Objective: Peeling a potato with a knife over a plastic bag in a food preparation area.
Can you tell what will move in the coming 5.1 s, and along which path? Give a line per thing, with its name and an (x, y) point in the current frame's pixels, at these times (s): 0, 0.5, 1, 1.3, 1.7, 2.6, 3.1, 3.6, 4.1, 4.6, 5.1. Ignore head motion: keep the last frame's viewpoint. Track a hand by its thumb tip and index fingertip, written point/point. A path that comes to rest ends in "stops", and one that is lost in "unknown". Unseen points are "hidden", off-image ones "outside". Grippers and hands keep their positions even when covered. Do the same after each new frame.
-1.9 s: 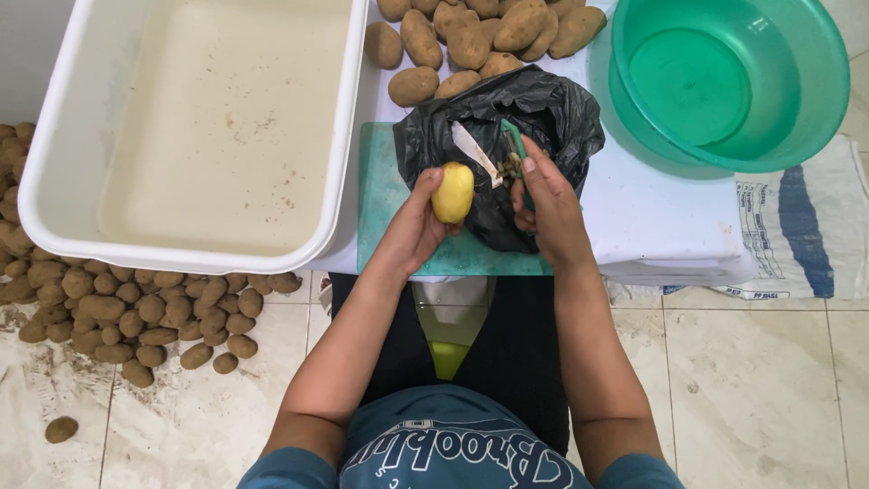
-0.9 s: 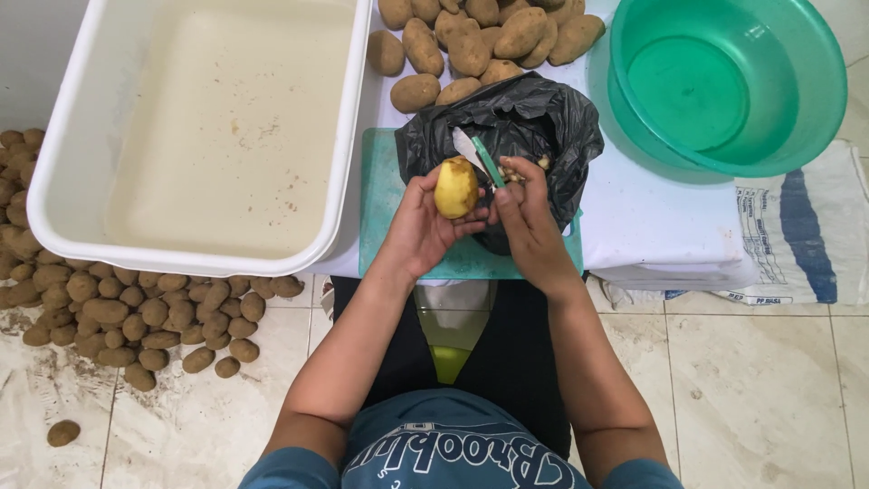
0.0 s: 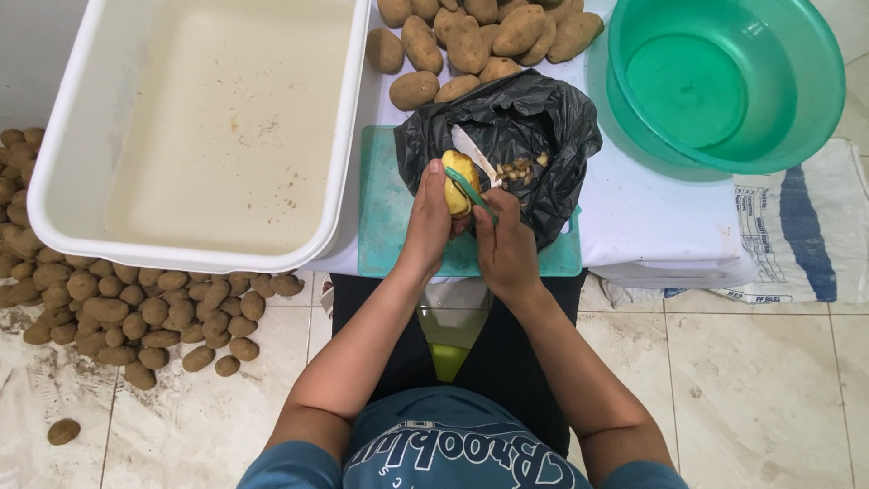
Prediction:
partly peeled yellow potato: (460, 182) (469, 172) (471, 174) (462, 174) (469, 179) (472, 183) (465, 181) (473, 190) stops
green vegetable peeler: (472, 194) (494, 177) (482, 187) (481, 182) (492, 175) (500, 181) (482, 202) (502, 188) (503, 194) (482, 218) (496, 204)
left hand: (434, 163)/(456, 160) (440, 153)/(470, 151) (444, 156)/(473, 162) (443, 161)/(466, 151) (440, 163)/(471, 153) (435, 161)/(480, 155) (434, 166)/(475, 164) (440, 166)/(488, 175) (438, 166)/(488, 176) (437, 172)/(483, 180) (446, 178)/(481, 168)
right hand: (481, 211)/(486, 199) (510, 199)/(517, 179) (494, 204)/(496, 187) (492, 203)/(491, 171) (507, 199)/(503, 169) (497, 214)/(502, 171) (493, 217)/(495, 175) (521, 207)/(514, 162) (511, 213)/(510, 177) (496, 228)/(497, 176) (507, 220)/(508, 182)

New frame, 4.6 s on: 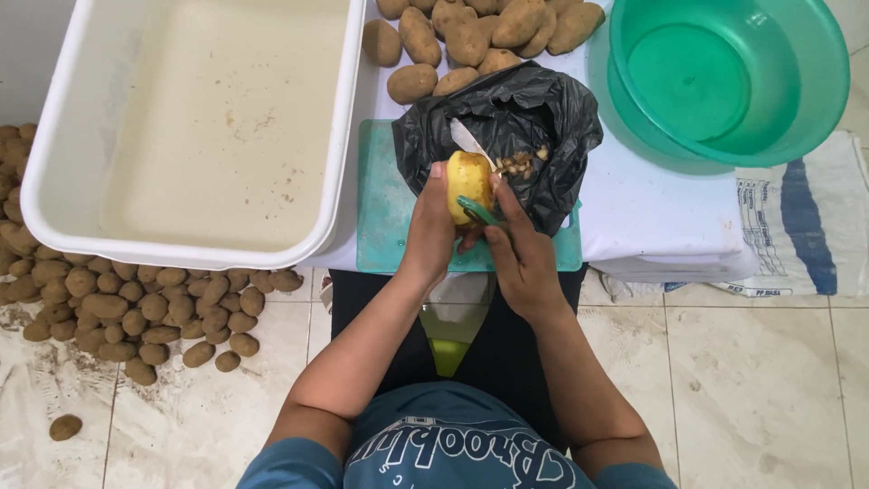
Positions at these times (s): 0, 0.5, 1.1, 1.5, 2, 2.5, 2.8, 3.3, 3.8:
green vegetable peeler: (482, 215) (495, 200) (482, 217) (481, 216) (487, 209) (487, 204) (480, 211) (485, 209) (488, 208)
left hand: (436, 169)/(483, 176) (445, 175)/(480, 164) (438, 164)/(484, 165) (441, 170)/(481, 170) (452, 171)/(479, 166) (448, 175)/(470, 160) (443, 172)/(474, 167) stops
right hand: (496, 225)/(497, 173) (507, 216)/(508, 179) (498, 229)/(514, 173) (492, 226)/(502, 172) (494, 222)/(499, 177) stops

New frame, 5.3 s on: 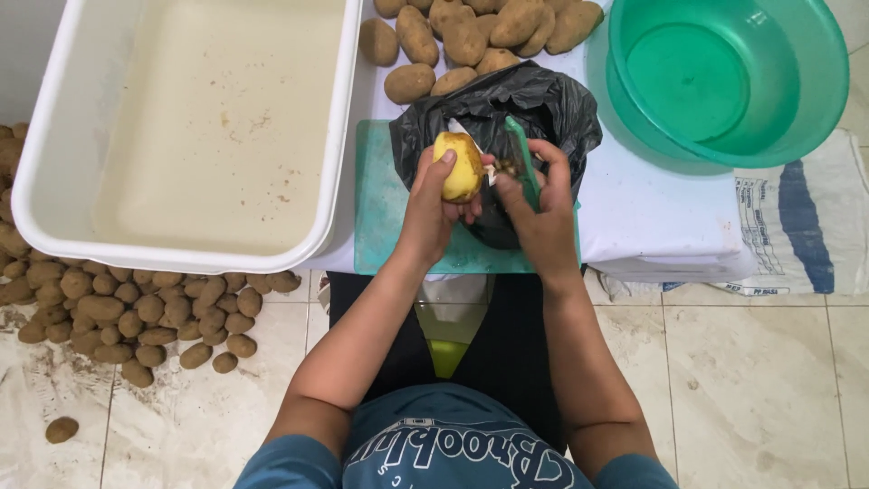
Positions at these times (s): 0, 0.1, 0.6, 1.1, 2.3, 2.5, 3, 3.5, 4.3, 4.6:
partly peeled yellow potato: (459, 167) (467, 174) (469, 178) (464, 201) (471, 229) (467, 226) (466, 228) (468, 228) (463, 226) (472, 230)
green vegetable peeler: (525, 162) (510, 169) (526, 150) (479, 206) (507, 203) (497, 231) (495, 230) (493, 237) (484, 228) (514, 190)
left hand: (449, 152)/(463, 148) (455, 157)/(470, 153) (459, 162)/(473, 149) (458, 205)/(472, 162) (478, 237)/(481, 193) (471, 232)/(476, 189) (477, 233)/(483, 190) (475, 235)/(484, 191) (466, 230)/(476, 189) (477, 245)/(488, 195)
right hand: (505, 176)/(530, 140) (470, 197)/(516, 145) (501, 168)/(530, 139) (499, 221)/(491, 175) (522, 224)/(500, 191) (515, 246)/(502, 198) (516, 235)/(502, 195) (508, 254)/(502, 202) (497, 245)/(487, 207) (528, 219)/(517, 181)

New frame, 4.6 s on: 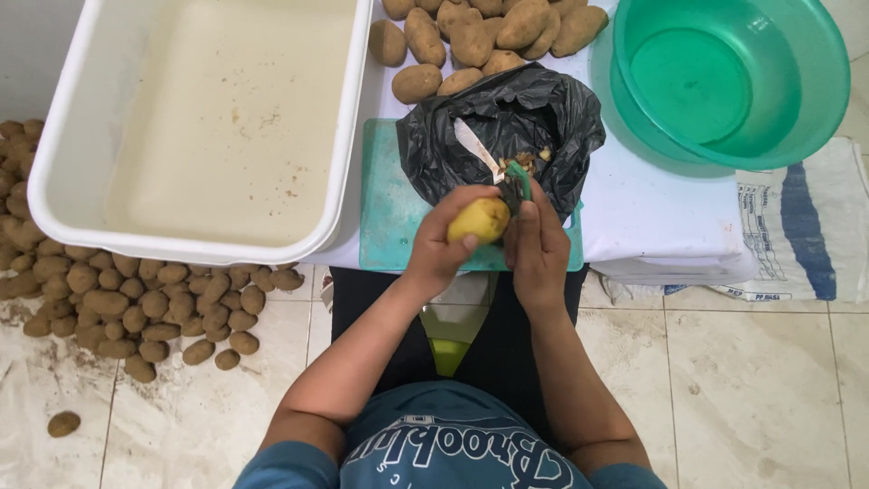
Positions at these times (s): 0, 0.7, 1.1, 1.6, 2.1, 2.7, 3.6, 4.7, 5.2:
partly peeled yellow potato: (478, 221) (471, 217) (478, 218) (473, 219) (468, 228) (469, 231) (471, 232) (487, 250) (450, 201)
green vegetable peeler: (520, 185) (495, 221) (512, 196) (504, 222) (499, 236) (499, 229) (502, 235) (518, 220) (534, 161)
left hand: (484, 236)/(494, 188) (476, 221)/(486, 183) (485, 226)/(490, 183) (488, 242)/(479, 185) (486, 254)/(484, 195) (483, 257)/(484, 201) (483, 260)/(488, 200) (496, 285)/(502, 216) (470, 228)/(444, 166)
right hand: (533, 213)/(523, 176) (510, 243)/(497, 201) (524, 216)/(512, 182) (529, 230)/(517, 183) (523, 246)/(509, 203) (516, 233)/(498, 202) (526, 243)/(510, 202) (538, 236)/(507, 211) (525, 180)/(531, 156)

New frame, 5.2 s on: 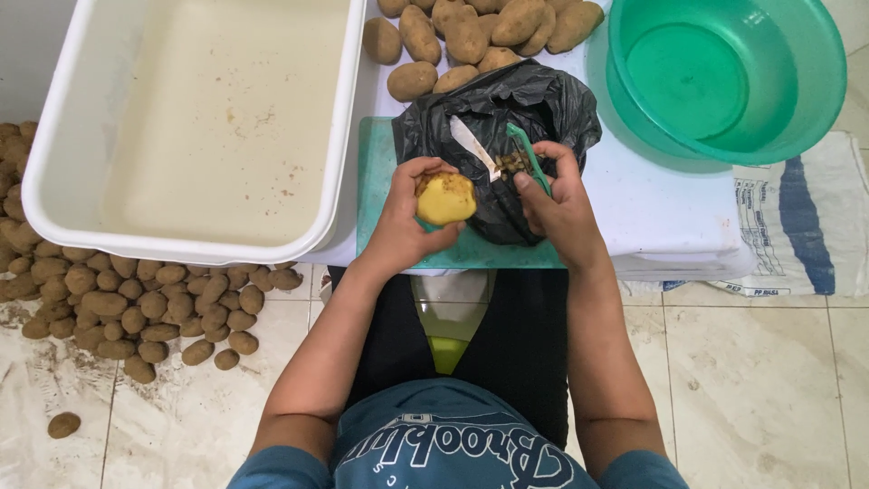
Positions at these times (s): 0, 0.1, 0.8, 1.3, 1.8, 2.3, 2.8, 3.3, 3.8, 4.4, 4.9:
partly peeled yellow potato: (445, 198) (441, 194) (464, 172) (447, 174) (450, 180) (446, 181) (448, 186) (461, 190) (462, 185) (465, 198) (473, 181)
green vegetable peeler: (530, 158) (533, 156) (504, 172) (481, 190) (468, 199) (474, 195) (476, 197) (516, 180) (479, 206) (491, 185) (499, 193)
left hand: (466, 226)/(439, 164) (460, 222)/(438, 164) (463, 174)/(452, 141) (440, 154)/(437, 142) (429, 165)/(436, 163) (427, 166)/(430, 161) (434, 170)/(432, 162) (451, 166)/(464, 160) (451, 159)/(463, 154) (459, 172)/(467, 166) (465, 154)/(474, 153)
right hand: (521, 177)/(526, 153) (520, 173)/(520, 157) (473, 194)/(486, 158) (495, 214)/(495, 195) (487, 219)/(485, 180) (491, 217)/(485, 177) (489, 212)/(481, 179) (532, 203)/(533, 159) (495, 220)/(488, 177) (500, 207)/(493, 177) (514, 209)/(509, 171)

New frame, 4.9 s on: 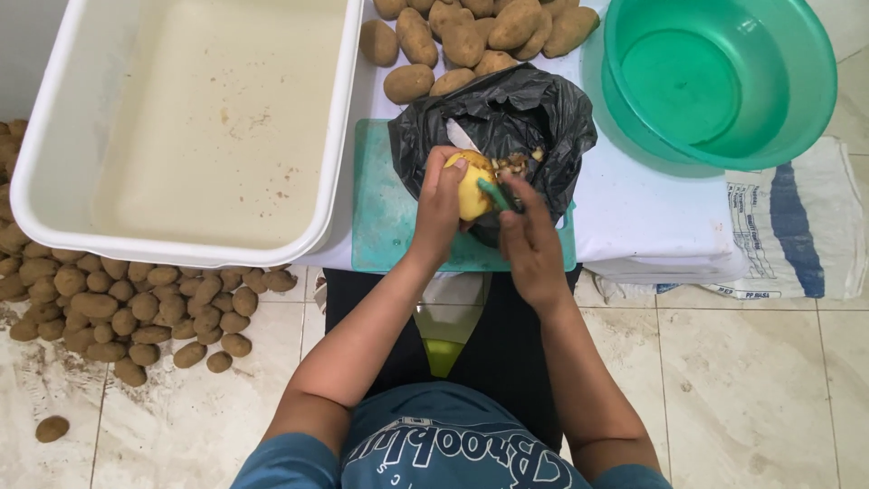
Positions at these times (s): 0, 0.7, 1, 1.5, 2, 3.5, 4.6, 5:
partly peeled yellow potato: (470, 185) (459, 190) (460, 194) (459, 199) (458, 185) (451, 192) (454, 200) (453, 204)
green vegetable peeler: (496, 197) (481, 207) (483, 206) (484, 212) (505, 194) (462, 214) (472, 211) (473, 218)
left hand: (461, 158)/(471, 157) (445, 162)/(460, 158) (448, 168)/(460, 159) (448, 179)/(457, 158) (433, 166)/(453, 149) (434, 159)/(442, 167) (438, 168)/(443, 178) (445, 169)/(455, 172)
right hand: (510, 213)/(506, 175) (495, 219)/(485, 181) (496, 219)/(488, 182) (496, 223)/(490, 182) (518, 212)/(509, 174) (486, 218)/(475, 182) (485, 226)/(480, 195) (487, 228)/(479, 196)

